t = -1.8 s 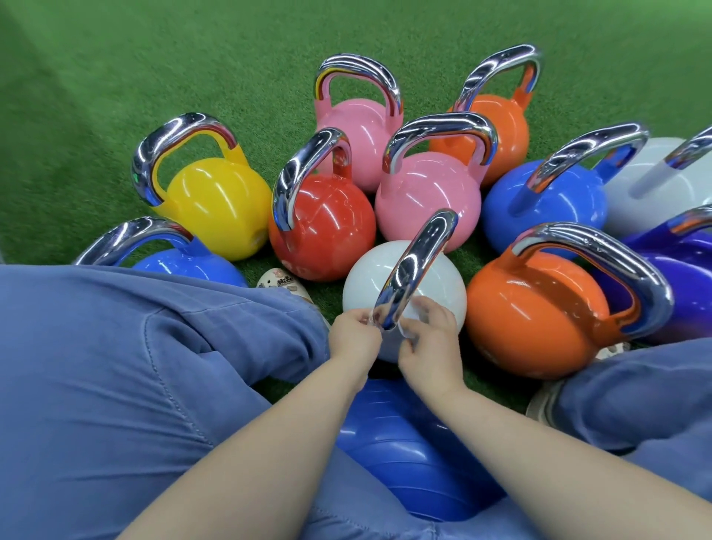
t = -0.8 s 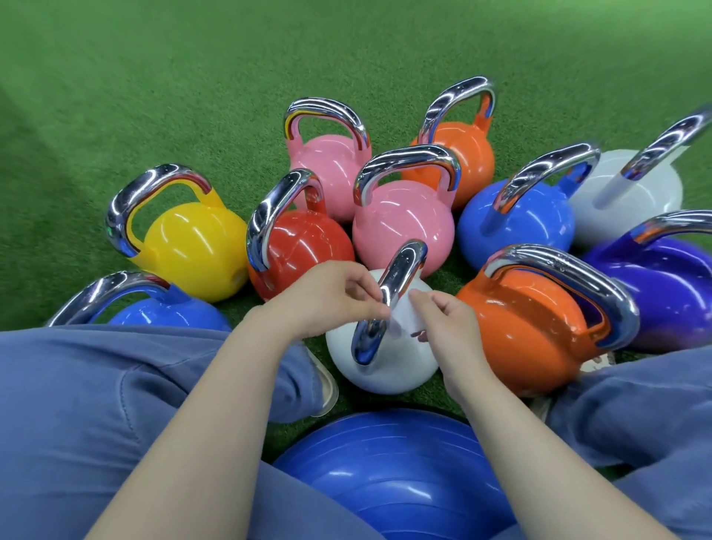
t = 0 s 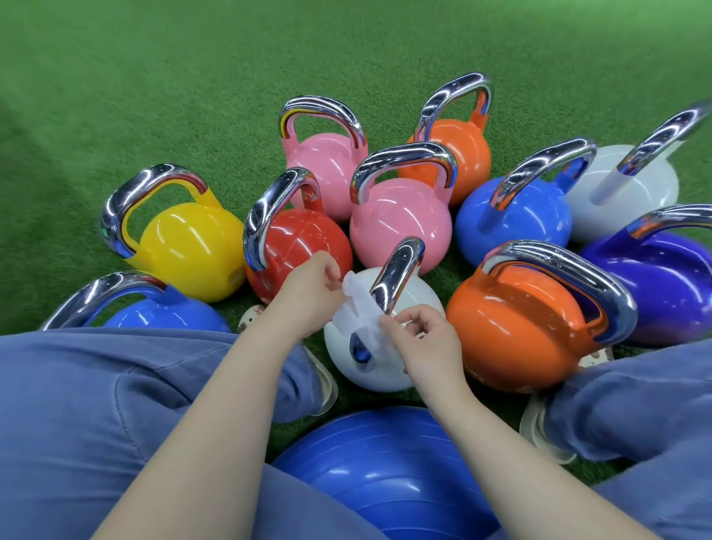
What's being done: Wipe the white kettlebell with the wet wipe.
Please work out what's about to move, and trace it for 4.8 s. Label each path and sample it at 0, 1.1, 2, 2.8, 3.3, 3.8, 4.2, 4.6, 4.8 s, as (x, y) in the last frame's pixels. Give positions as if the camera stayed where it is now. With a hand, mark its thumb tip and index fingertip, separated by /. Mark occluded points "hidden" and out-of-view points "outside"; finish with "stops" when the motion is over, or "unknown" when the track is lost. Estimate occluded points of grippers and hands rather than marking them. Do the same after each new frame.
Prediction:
white wet wipe: (363, 317) (385, 312) (389, 297) (400, 271) (423, 251) (404, 256) (393, 271) (415, 241) (420, 235)
left hand: (344, 285)/(339, 284) (367, 283)/(359, 266) (388, 307)/(369, 290) (386, 339)/(391, 273) (410, 253)/(401, 216) (417, 250)/(426, 272) (394, 294)/(382, 286) (406, 253)/(394, 251) (416, 248)/(412, 250)
right hand: (382, 316)/(395, 328) (402, 309)/(398, 315) (427, 307)/(408, 306) (439, 289)/(424, 286) (458, 265)/(445, 260) (421, 247)/(403, 239) (410, 265)/(396, 281) (427, 257)/(408, 246) (434, 249)/(418, 236)

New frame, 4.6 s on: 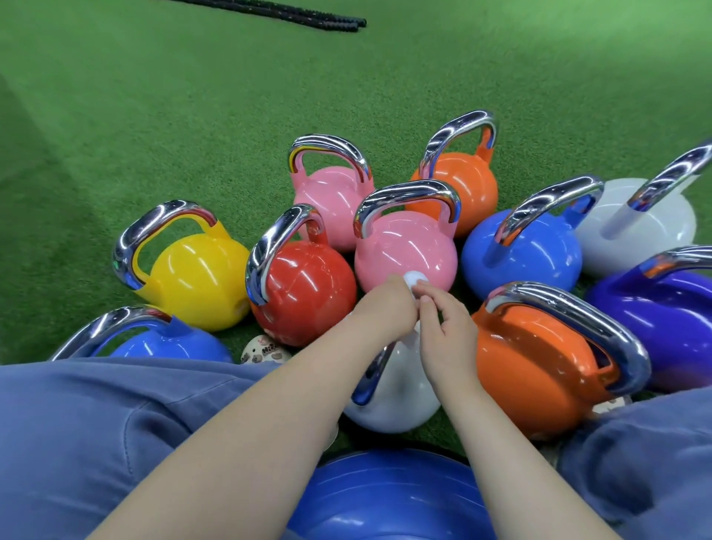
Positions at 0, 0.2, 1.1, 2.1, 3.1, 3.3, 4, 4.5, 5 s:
white wet wipe: (414, 281) (420, 273) (413, 278) (421, 287) (406, 308) (402, 308) (407, 284) (411, 286) (419, 307)
left hand: (405, 292)/(393, 288) (416, 287)/(412, 287) (424, 275)/(413, 259) (436, 263)/(432, 302) (418, 275)/(432, 284) (391, 288)/(414, 270) (367, 320)/(370, 289) (366, 375)/(385, 308) (366, 376)/(382, 310)
right hand: (425, 299)/(406, 286) (433, 290)/(418, 275) (419, 283)/(399, 268) (434, 284)/(417, 302) (436, 290)/(425, 296) (421, 296)/(417, 258) (396, 283)/(395, 289) (398, 305)/(402, 312) (400, 310)/(403, 314)

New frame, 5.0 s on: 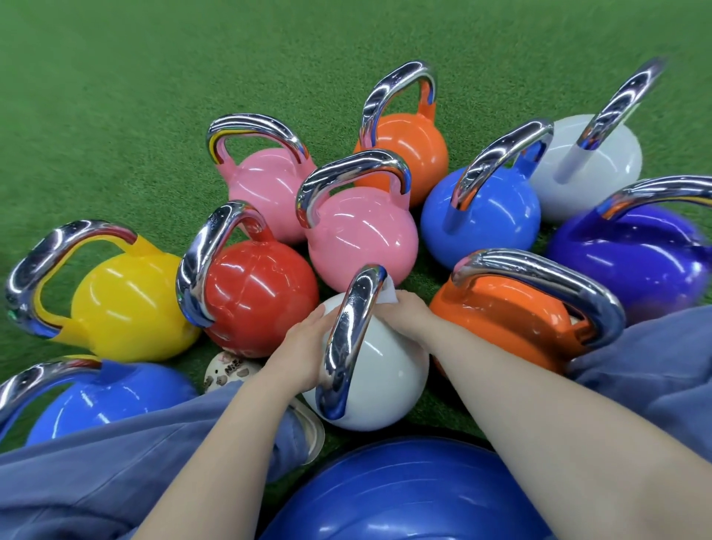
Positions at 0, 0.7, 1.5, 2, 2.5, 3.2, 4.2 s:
white wet wipe: (385, 293) (384, 289) (365, 272) (393, 291) (386, 281) (390, 267) (331, 357)
left hand: (341, 379)/(346, 304) (350, 367)/(358, 320) (323, 282)/(338, 283) (380, 264)/(371, 243) (389, 287)/(381, 296) (393, 278)/(395, 285) (349, 365)/(334, 371)
right hand: (365, 301)/(369, 303) (360, 318)/(379, 289) (346, 272)/(356, 282) (396, 304)/(377, 272) (410, 271)/(393, 267) (413, 237)/(390, 264) (408, 257)/(389, 281)

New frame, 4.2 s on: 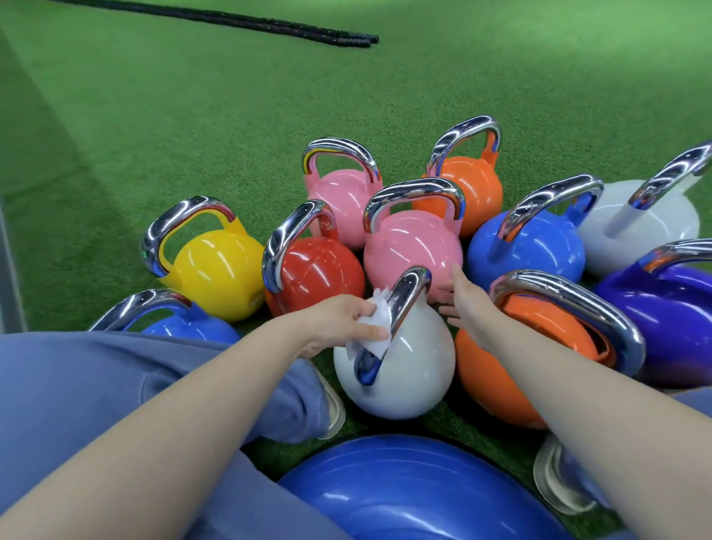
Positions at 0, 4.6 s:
white wet wipe: (375, 324) (430, 310)
left hand: (387, 335)/(376, 334) (423, 302)/(418, 298)
right hand: (453, 266)/(432, 287) (464, 300)/(437, 311)

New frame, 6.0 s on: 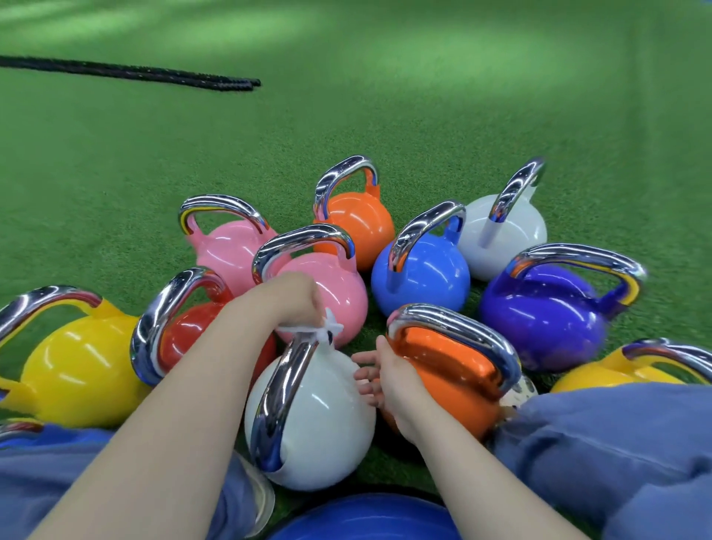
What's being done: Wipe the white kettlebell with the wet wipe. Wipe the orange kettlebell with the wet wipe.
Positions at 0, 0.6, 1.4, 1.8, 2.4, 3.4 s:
white wet wipe: (319, 330) (421, 281) (417, 299) (424, 301) (428, 293) (429, 322)
left hand: (316, 322)/(315, 332) (423, 294)/(434, 271) (416, 320)/(391, 259) (398, 325)/(409, 281) (382, 286)/(390, 261) (422, 332)/(413, 309)
right hand: (376, 337)/(351, 360) (436, 272)/(428, 295) (432, 285)/(429, 290) (452, 272)/(456, 287) (466, 285)/(474, 283) (426, 322)/(421, 286)

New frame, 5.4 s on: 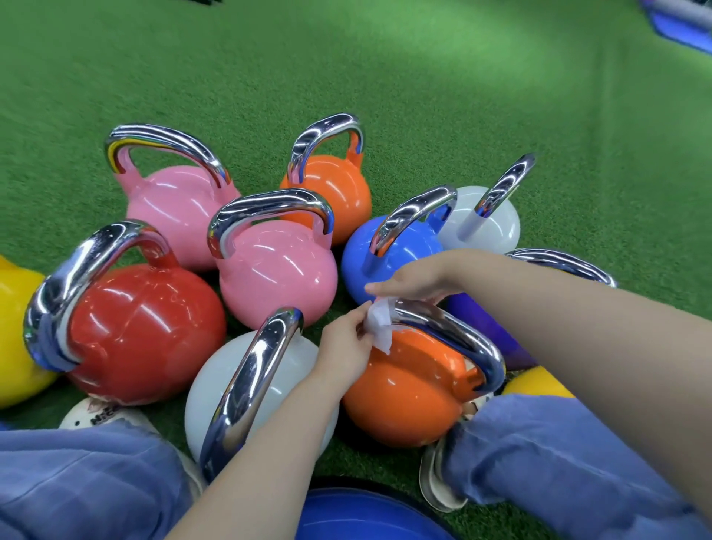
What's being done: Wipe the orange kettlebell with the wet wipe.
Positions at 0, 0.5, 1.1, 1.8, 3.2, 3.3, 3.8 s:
white wet wipe: (379, 322) (372, 324) (371, 323) (368, 319) (401, 316) (403, 319) (414, 323)
left hand: (368, 332)/(376, 303) (379, 342)/(377, 322) (376, 338)/(375, 344) (381, 347)/(388, 333) (430, 333)/(421, 301) (389, 327)/(399, 316) (405, 328)/(421, 293)
right hand: (363, 291)/(385, 321) (373, 275)/(378, 332) (361, 279)/(373, 334) (362, 275)/(377, 329) (411, 280)/(399, 302) (416, 288)/(406, 306) (428, 260)/(419, 302)

